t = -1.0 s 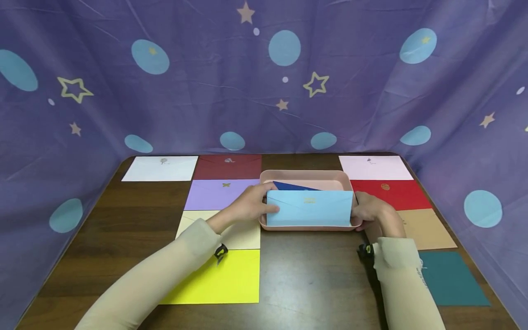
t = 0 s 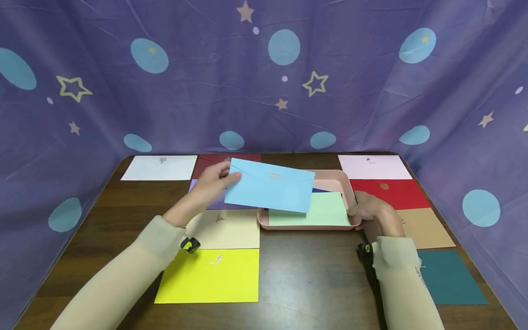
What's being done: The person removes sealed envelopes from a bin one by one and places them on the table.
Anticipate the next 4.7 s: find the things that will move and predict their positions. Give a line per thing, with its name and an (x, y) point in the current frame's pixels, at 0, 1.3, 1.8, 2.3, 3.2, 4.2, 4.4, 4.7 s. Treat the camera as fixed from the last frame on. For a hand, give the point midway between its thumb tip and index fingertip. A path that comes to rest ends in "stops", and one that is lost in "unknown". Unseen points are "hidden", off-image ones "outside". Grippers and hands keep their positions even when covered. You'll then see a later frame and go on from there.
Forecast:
light blue envelope: (270, 185) (147, 183) (145, 188) (142, 194) (149, 195) stops
left hand: (234, 172) (110, 171) unknown

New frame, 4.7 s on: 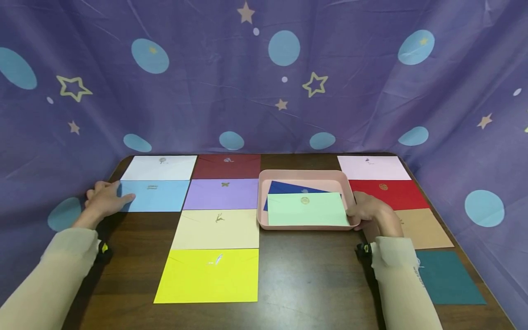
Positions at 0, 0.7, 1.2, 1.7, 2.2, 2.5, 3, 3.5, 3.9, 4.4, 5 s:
light green envelope: (307, 209) (307, 209) (307, 209) (307, 209) (307, 209) (307, 209) (307, 209) (309, 207) (309, 207) (309, 208) (300, 198)
left hand: (120, 186) (162, 164) (218, 165) (263, 186) (275, 195) (276, 196) (279, 194) (280, 193) (276, 196) (273, 203) (261, 192)

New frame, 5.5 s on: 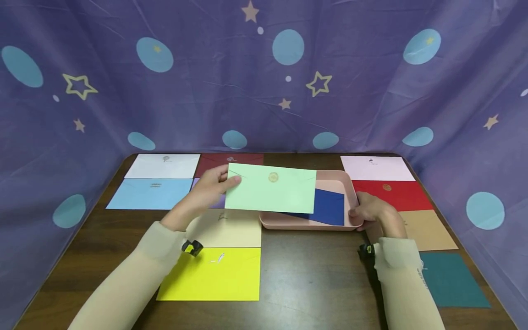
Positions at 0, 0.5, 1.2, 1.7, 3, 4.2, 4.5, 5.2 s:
light green envelope: (271, 188) (221, 192) (153, 207) (132, 218) (131, 230) stops
left hand: (234, 176) (184, 180) (113, 192) (88, 199) (97, 218) (101, 215) stops

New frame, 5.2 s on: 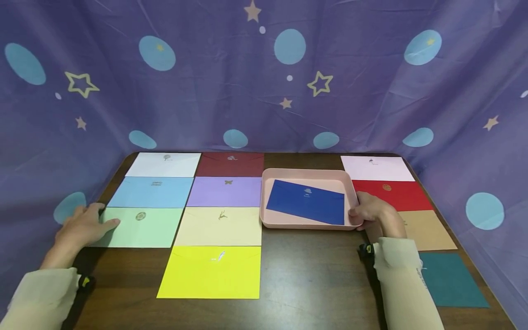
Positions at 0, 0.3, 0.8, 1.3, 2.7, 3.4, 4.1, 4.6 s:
left hand: (104, 210) (121, 195) (183, 177) (243, 177) (281, 189) (279, 199) (281, 196) (276, 198)

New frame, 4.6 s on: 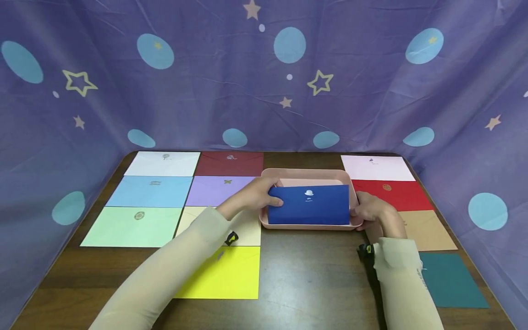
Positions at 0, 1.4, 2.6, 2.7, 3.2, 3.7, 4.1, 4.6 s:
dark blue envelope: (309, 204) (283, 195) (154, 220) (146, 224) (118, 245) (104, 259) (105, 268) (110, 271)
left hand: (276, 198) (247, 178) (113, 203) (105, 207) (74, 223) (65, 241) (65, 251) (73, 255)

